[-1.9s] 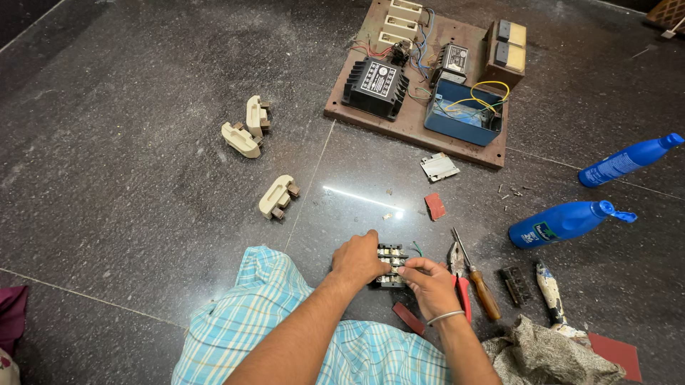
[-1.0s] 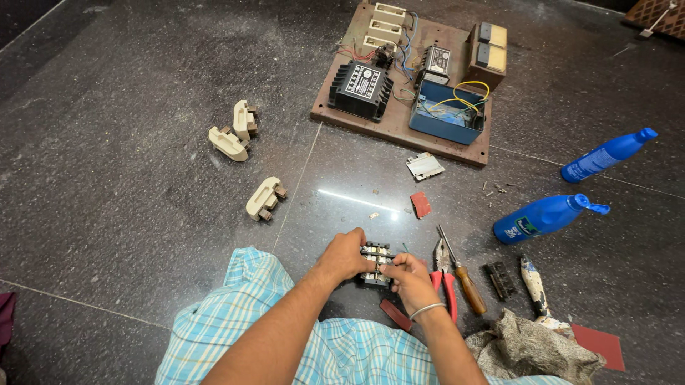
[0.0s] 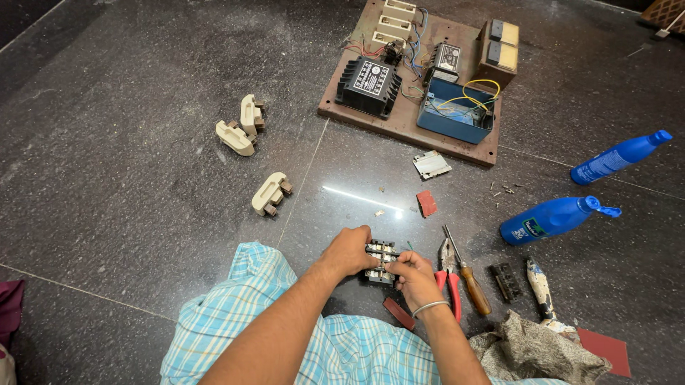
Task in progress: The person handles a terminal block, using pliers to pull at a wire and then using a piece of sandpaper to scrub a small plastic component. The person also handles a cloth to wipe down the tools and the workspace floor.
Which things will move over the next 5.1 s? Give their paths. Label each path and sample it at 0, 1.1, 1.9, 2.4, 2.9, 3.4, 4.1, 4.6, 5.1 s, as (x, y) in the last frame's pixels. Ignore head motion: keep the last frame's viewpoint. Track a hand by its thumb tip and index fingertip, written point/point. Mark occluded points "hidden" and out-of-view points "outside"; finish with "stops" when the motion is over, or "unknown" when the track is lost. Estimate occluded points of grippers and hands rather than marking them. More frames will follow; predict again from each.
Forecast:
black terminal block with green wire: (381, 262) (381, 262) (380, 261) (383, 263) (379, 261) (379, 262) (378, 261) (366, 252) (356, 247)
left hand: (374, 264)/(366, 243) (376, 265)/(365, 251) (375, 262)/(367, 246) (376, 265)/(367, 250) (367, 267)/(362, 245) (375, 266)/(364, 243) (368, 282)/(368, 228) (348, 275)/(358, 230) (348, 238)/(360, 204)
right hand: (389, 265)/(399, 261) (387, 265)/(399, 262) (388, 265)/(398, 261) (387, 266)/(399, 263) (395, 271)/(396, 261) (387, 265)/(395, 262) (397, 258)/(397, 259) (410, 262)/(412, 262) (390, 216)/(387, 208)

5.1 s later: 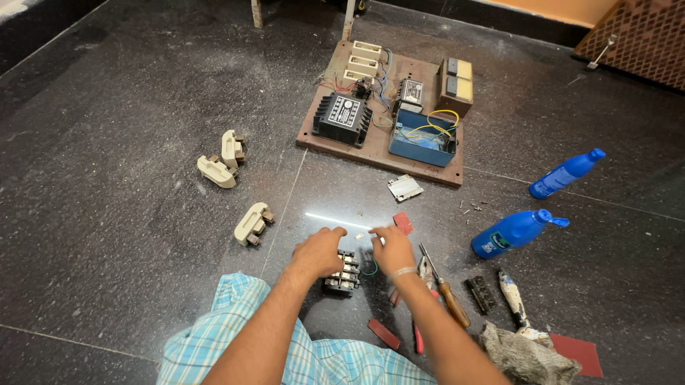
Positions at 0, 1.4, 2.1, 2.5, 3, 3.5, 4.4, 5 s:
black terminal block with green wire: (342, 272) (356, 286) stops
grey cloth rag: (528, 357) (479, 343) outside outside (500, 381) (499, 362) stops
small whitish contact piece: (360, 236) (360, 236) (360, 236) (360, 236) (360, 236) (360, 236) (413, 318) (411, 315)
left hand: (334, 263)/(344, 230) (455, 346)/(447, 322) (504, 349)/(495, 367) (494, 371)/(494, 375) (398, 307)/(396, 298) (370, 249)/(369, 247) (412, 244)/(407, 242) (412, 317)/(407, 314)
right hand: (373, 239)/(370, 232) (486, 341)/(484, 335) (517, 333)/(502, 347) (512, 336)/(505, 333) (488, 342)/(504, 331) (462, 342)/(463, 332) (414, 326)/(419, 324) (413, 317)/(418, 319)

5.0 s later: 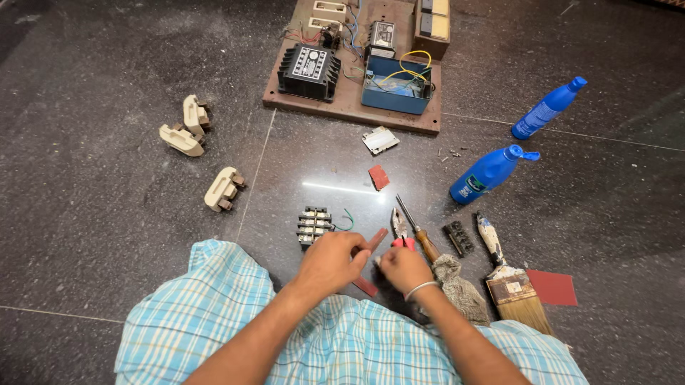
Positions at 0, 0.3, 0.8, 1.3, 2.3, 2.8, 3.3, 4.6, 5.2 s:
small whitish contact piece: (378, 260) (383, 252) (383, 245) (389, 245) (366, 218) (365, 227) (365, 237) (385, 254) (391, 250)
folded red sandpaper strip: (365, 286) (365, 286) (365, 286) (365, 286) (457, 246) hidden hidden (394, 242) (399, 243)
left hand: (366, 254)/(363, 253) (377, 247)/(377, 250) (380, 243)/(384, 253) (381, 238)/(385, 245) (359, 210)/(361, 217) (358, 219)/(360, 225) (361, 224)/(363, 232) (382, 254)/(381, 259) (386, 253)/(390, 253)
right hand: (382, 263)/(387, 265) (388, 254)/(387, 260) (388, 243)/(391, 249) (397, 233)/(392, 252) (469, 250)/(467, 264) unknown

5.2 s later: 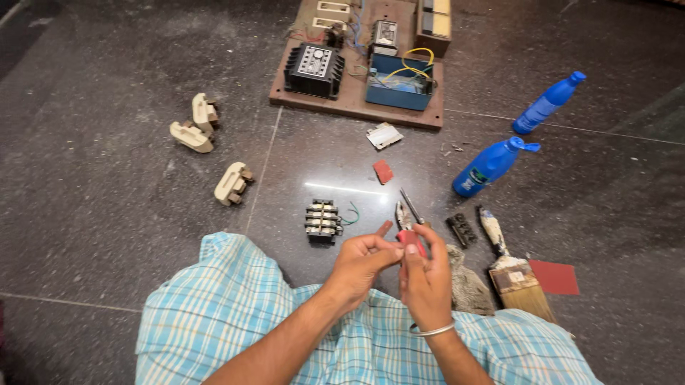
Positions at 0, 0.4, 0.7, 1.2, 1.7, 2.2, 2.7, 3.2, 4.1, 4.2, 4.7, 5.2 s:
small whitish contact piece: (399, 247) hidden hidden hidden (366, 249) (365, 269) (361, 268) (364, 249) (385, 254) (386, 252) (388, 255) (388, 259)
folded red sandpaper strip: (408, 240) (402, 254) (405, 254) (412, 251) hidden hidden hidden hidden (395, 242) (398, 237) (400, 241) (401, 246)
left hand: (394, 250)/(398, 250) (393, 252)/(398, 251) (395, 253)/(398, 252) (394, 257)/(397, 256) (353, 246)/(359, 246) (351, 264)/(355, 267) (347, 268)/(350, 271) (354, 251)/(357, 253) (380, 252)/(384, 251) (380, 255)/(384, 251) (380, 258)/(385, 252) (378, 259)/(383, 258)
right hand: (409, 246)/(412, 227) (408, 256)/(411, 240) (409, 255)/(414, 240) (409, 254)/(412, 241) (447, 345)/(430, 339) outside outside (403, 351)/(394, 337) (398, 245)/(402, 239) (398, 242)/(406, 238) (400, 247)/(403, 244) (401, 251)/(407, 247)

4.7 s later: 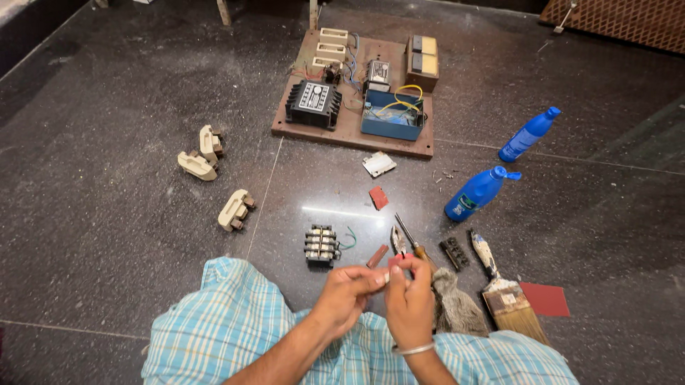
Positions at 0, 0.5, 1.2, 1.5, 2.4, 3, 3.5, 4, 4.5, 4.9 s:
folded red sandpaper strip: (397, 264) (397, 268) (393, 275) (393, 275) (391, 276) (392, 278) (389, 279) (389, 280) (390, 279) (397, 273)
right hand: (397, 269)/(400, 266) (398, 273)/(403, 269) (393, 278)/(396, 276) (391, 276)/(395, 276) (391, 277)/(395, 274) (390, 278)/(393, 275) (389, 280)/(391, 277) (387, 281)/(388, 276) (388, 280)/(390, 275) (396, 276)/(400, 271)

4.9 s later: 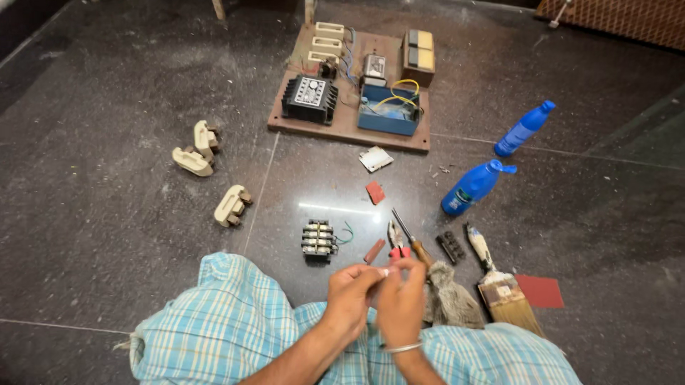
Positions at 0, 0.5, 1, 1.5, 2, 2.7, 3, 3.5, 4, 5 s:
left hand: (378, 280)/(381, 282) (376, 278)/(376, 283) (375, 274)/(377, 278) (377, 270)/(378, 277) (376, 271)/(376, 277) (375, 264)/(378, 265) (382, 270)/(387, 276) stops
right hand: (394, 271)/(399, 266) (391, 272)/(396, 268) (394, 268)/(398, 264) (395, 267)/(401, 265) (393, 269)/(399, 268) (406, 270)/(398, 262) (399, 267)/(393, 267) (396, 271)/(387, 274) (394, 266)/(383, 278) (394, 270)/(381, 274)

